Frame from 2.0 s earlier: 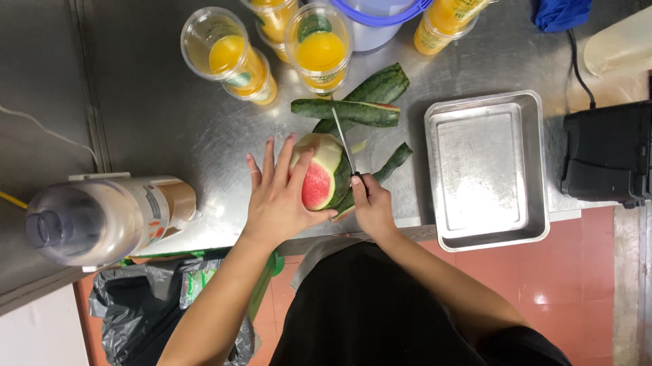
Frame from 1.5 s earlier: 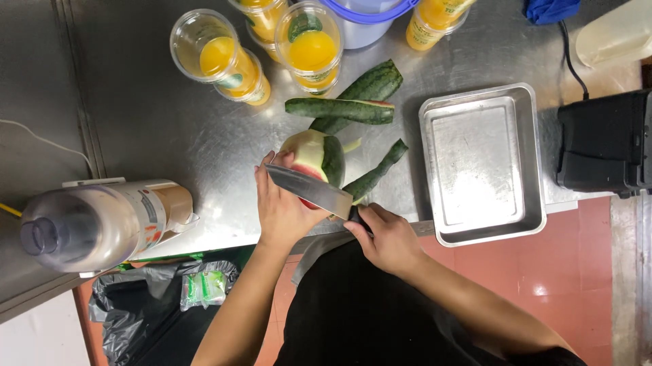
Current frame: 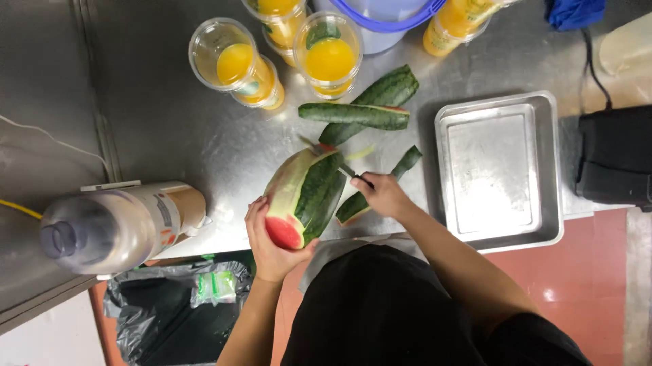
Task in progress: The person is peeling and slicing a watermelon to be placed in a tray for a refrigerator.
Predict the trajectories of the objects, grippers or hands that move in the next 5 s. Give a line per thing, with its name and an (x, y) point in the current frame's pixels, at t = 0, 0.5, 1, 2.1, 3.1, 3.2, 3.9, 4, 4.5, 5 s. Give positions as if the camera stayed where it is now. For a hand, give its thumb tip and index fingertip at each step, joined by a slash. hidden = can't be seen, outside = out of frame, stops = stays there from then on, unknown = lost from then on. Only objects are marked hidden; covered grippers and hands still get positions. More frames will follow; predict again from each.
watermelon: (304, 198) (300, 201) (301, 172) (335, 168) (298, 188) (301, 182) (309, 159) (314, 154) (322, 163) (313, 173)
black-handled kitchen knife: (341, 168) (363, 183) (355, 162) (330, 167) (363, 180) (364, 186) (347, 175) (327, 184) (325, 163) (340, 158)
left hand: (315, 238)/(266, 204) (302, 246)/(253, 211) (309, 209)/(264, 154) (353, 204)/(307, 166) (315, 235)/(261, 197) (324, 225)/(265, 185) (330, 197)/(290, 143) (333, 193)/(288, 141) (343, 199)/(299, 152) (332, 214)/(288, 169)
right hand: (353, 182)/(362, 190) (362, 177)/(362, 192) (364, 178)/(369, 191) (364, 203)/(368, 199) (365, 177)/(369, 198) (365, 178)/(370, 198) (366, 206)/(367, 207) (353, 215)/(360, 204) (349, 197)/(355, 199) (355, 187)/(361, 194)

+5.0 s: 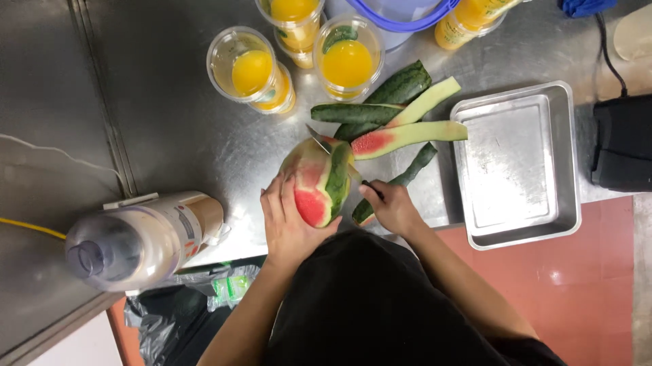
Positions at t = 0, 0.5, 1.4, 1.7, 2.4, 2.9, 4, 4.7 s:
watermelon: (317, 181) (312, 190) (314, 181) (318, 170) (322, 154) (325, 167) (335, 162) (347, 144)
black-handled kitchen knife: (344, 163) (352, 169) (358, 173) (355, 161) (328, 174) (349, 157) (370, 155) (375, 136)
left hand: (337, 221)/(292, 178) (324, 231)/(277, 191) (341, 219)/(281, 172) (332, 213)/(302, 150) (345, 188)/(298, 145) (344, 202)/(304, 152) (341, 203)/(299, 153) (351, 193)/(327, 132)
right hand: (361, 191)/(367, 198) (360, 181)/(365, 193) (369, 185)/(369, 199) (365, 180)/(368, 193) (354, 207)/(364, 198) (366, 178)/(368, 186) (381, 162)/(377, 178) (384, 149)/(389, 161)

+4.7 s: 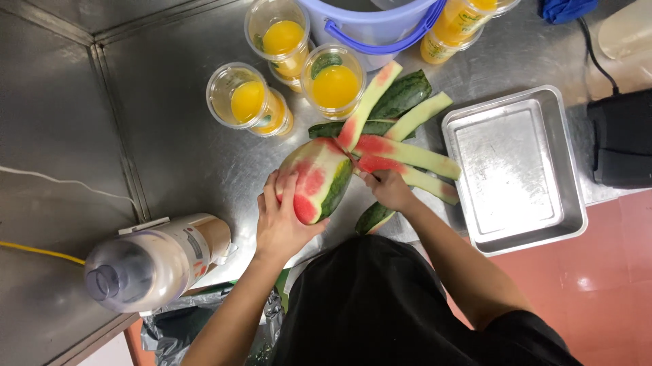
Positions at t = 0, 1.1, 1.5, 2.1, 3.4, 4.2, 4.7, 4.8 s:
watermelon: (316, 179) (311, 186) (312, 178) (315, 200) (290, 201) (306, 190) (308, 176) (315, 184)
black-handled kitchen knife: (354, 163) (344, 172) (321, 204) (329, 192) (338, 181) (336, 179) (315, 198) (320, 196)
left hand: (325, 224)/(293, 171) (321, 227)/(299, 163) (341, 212)/(291, 168) (336, 230)/(289, 186) (290, 239)/(250, 191) (322, 223)/(294, 175) (335, 207)/(292, 170) (334, 209)/(292, 171)
right hand: (364, 175)/(371, 185) (354, 188)/(360, 195) (346, 237)/(358, 221) (352, 212)/(361, 217) (352, 191)/(353, 207) (354, 205)/(361, 209) (342, 231)/(354, 218) (344, 228)/(355, 220)

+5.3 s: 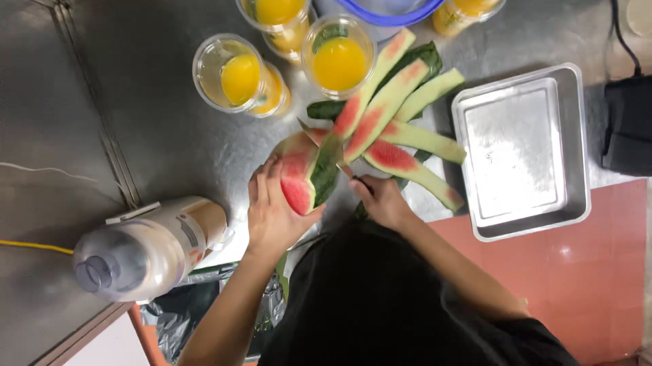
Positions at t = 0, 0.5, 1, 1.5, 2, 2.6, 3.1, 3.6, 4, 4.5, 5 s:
watermelon: (307, 171) (299, 170) (292, 178) (302, 171) (333, 165) (341, 172) (341, 172) (333, 156) (322, 164) (322, 179) (304, 187)
black-handled kitchen knife: (338, 161) (351, 160) (338, 154) (349, 159) (340, 193) (423, 126) stops
plastic cup of orange juice: (339, 57) (339, 57) (339, 57) (339, 57) (339, 57) (313, 80) (301, 66) (322, 47) stops
left hand: (321, 209)/(279, 162) (302, 214)/(263, 163) (288, 217)/(253, 161) (318, 201)/(264, 162) (327, 226)/(297, 193) (300, 123)/(291, 111) (279, 141)/(289, 137) (306, 88)/(313, 91) (296, 109)/(307, 111) (262, 155)/(278, 157) (282, 184)/(248, 163)
right hand: (353, 188)/(360, 195) (357, 168)/(358, 183) (348, 162)/(347, 178) (361, 187)/(365, 199) (361, 222)/(372, 223) (396, 162)/(408, 149) (327, 85)/(337, 82) (357, 147)/(375, 125) (338, 216)/(358, 170) (356, 200)/(382, 172) (352, 195)/(355, 166)

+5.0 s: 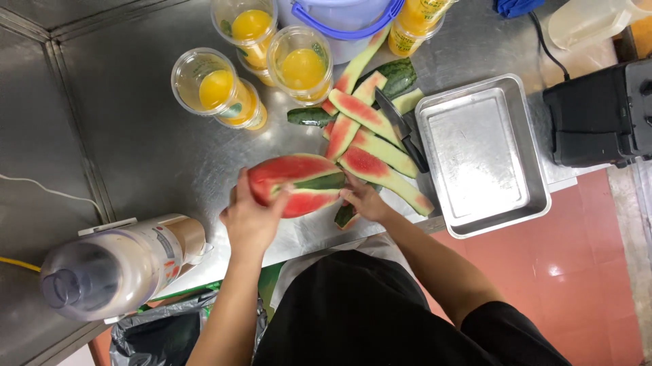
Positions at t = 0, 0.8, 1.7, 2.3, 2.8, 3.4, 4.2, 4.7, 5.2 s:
watermelon: (295, 185) (315, 173) (324, 173) (315, 182) (311, 188) (311, 193) (305, 204) (293, 191) (293, 191)
black-handled kitchen knife: (400, 129) (399, 119) (331, 192) (334, 174) (345, 168) (352, 169) (370, 181) (397, 152) (406, 175)
left hand: (275, 179)/(240, 164) (335, 193)/(302, 148) (344, 191)/(311, 155) (346, 203)/(309, 164) (344, 205)/(308, 165) (335, 206)/(298, 169) (280, 232)/(262, 210) (288, 222)/(272, 212) (400, 190)/(407, 178)
right hand: (342, 193)/(343, 165) (403, 152)/(408, 135) (360, 231)/(367, 208) (361, 217)/(366, 201) (365, 199)/(368, 201) (367, 188)/(369, 187) (372, 190)/(377, 203) (413, 181)/(420, 165) (429, 203)/(435, 187)

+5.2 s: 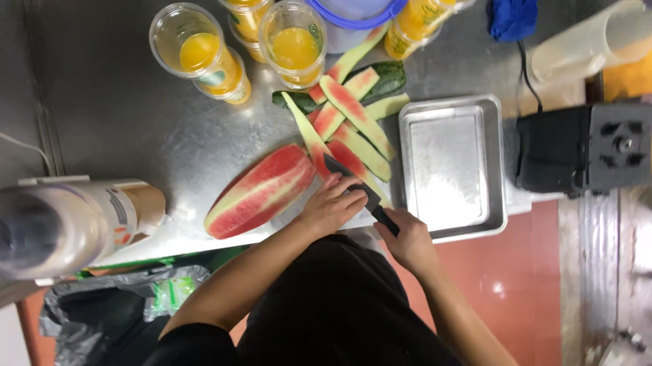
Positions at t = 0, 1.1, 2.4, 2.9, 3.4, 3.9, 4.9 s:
black-handled kitchen knife: (362, 193) (399, 184) stops
bunch of watermelon rind strips: (348, 117) (307, 114) (286, 115) (275, 132) (273, 139) (274, 117) (201, 216)
left hand: (353, 208)/(361, 197) (312, 219)/(316, 216) (309, 185)/(303, 185) (306, 180)/(300, 180) (296, 167)/(299, 168) (297, 135)/(311, 126) (281, 215)/(296, 213)
right hand: (378, 225)/(386, 210) (359, 99)/(353, 86) (312, 86)/(315, 59) (306, 134)/(309, 96) (296, 140)/(302, 111) (284, 114)/(290, 92) (279, 193)/(279, 172)

